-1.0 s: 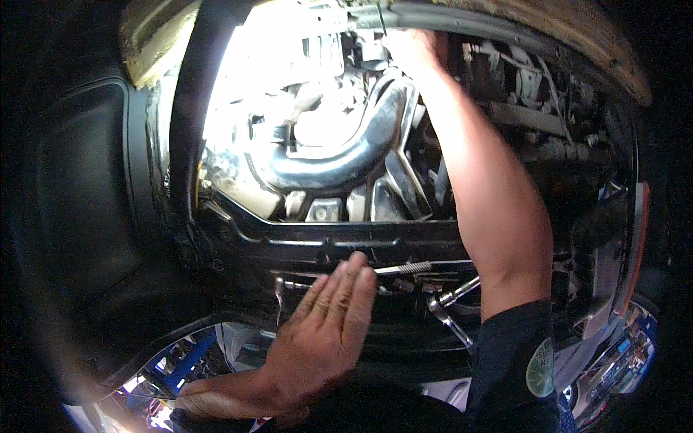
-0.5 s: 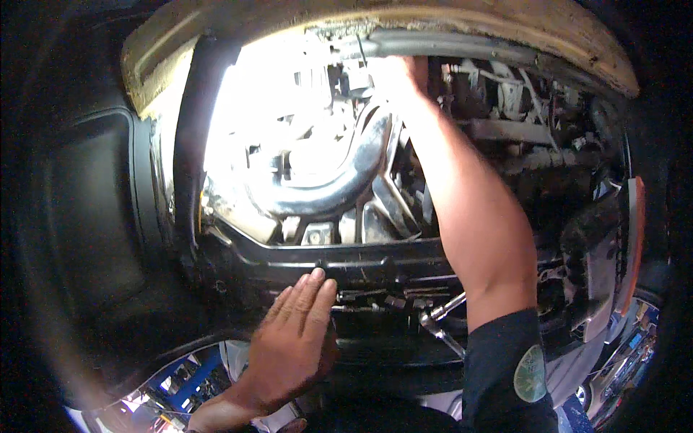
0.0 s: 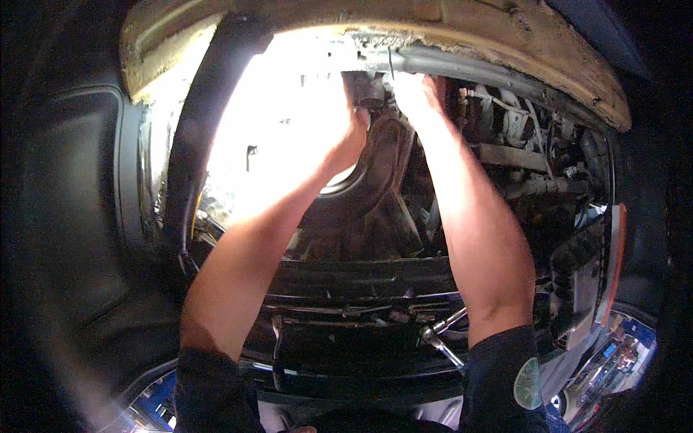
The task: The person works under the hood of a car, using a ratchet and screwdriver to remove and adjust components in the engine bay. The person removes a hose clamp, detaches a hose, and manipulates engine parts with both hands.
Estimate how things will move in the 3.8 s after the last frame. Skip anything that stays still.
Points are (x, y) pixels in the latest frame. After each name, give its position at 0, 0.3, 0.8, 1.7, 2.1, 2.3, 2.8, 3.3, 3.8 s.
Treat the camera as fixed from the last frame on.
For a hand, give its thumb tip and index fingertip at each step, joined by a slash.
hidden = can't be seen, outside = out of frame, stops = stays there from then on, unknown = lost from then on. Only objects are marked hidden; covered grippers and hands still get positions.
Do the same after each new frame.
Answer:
small metal engine valve with black connector: (383, 87) (392, 85) (393, 83) (409, 83) (415, 82) (414, 85) (417, 87) (417, 88) (411, 79)
left hand: (343, 124)/(335, 97) (347, 80)/(336, 64) (358, 88)/(346, 80) (381, 70)/(364, 68) (388, 56)/(369, 56) (392, 52)/(371, 53) (400, 60)/(377, 61) (399, 80)/(374, 79) (386, 89)/(361, 86)
right hand: (387, 78)/(392, 69) (395, 77)/(402, 76) (393, 76)/(404, 71) (407, 87)/(416, 63) (422, 94)/(425, 67) (424, 102)/(431, 82) (419, 107)/(450, 90) (407, 92)/(437, 93) (404, 90)/(416, 89)

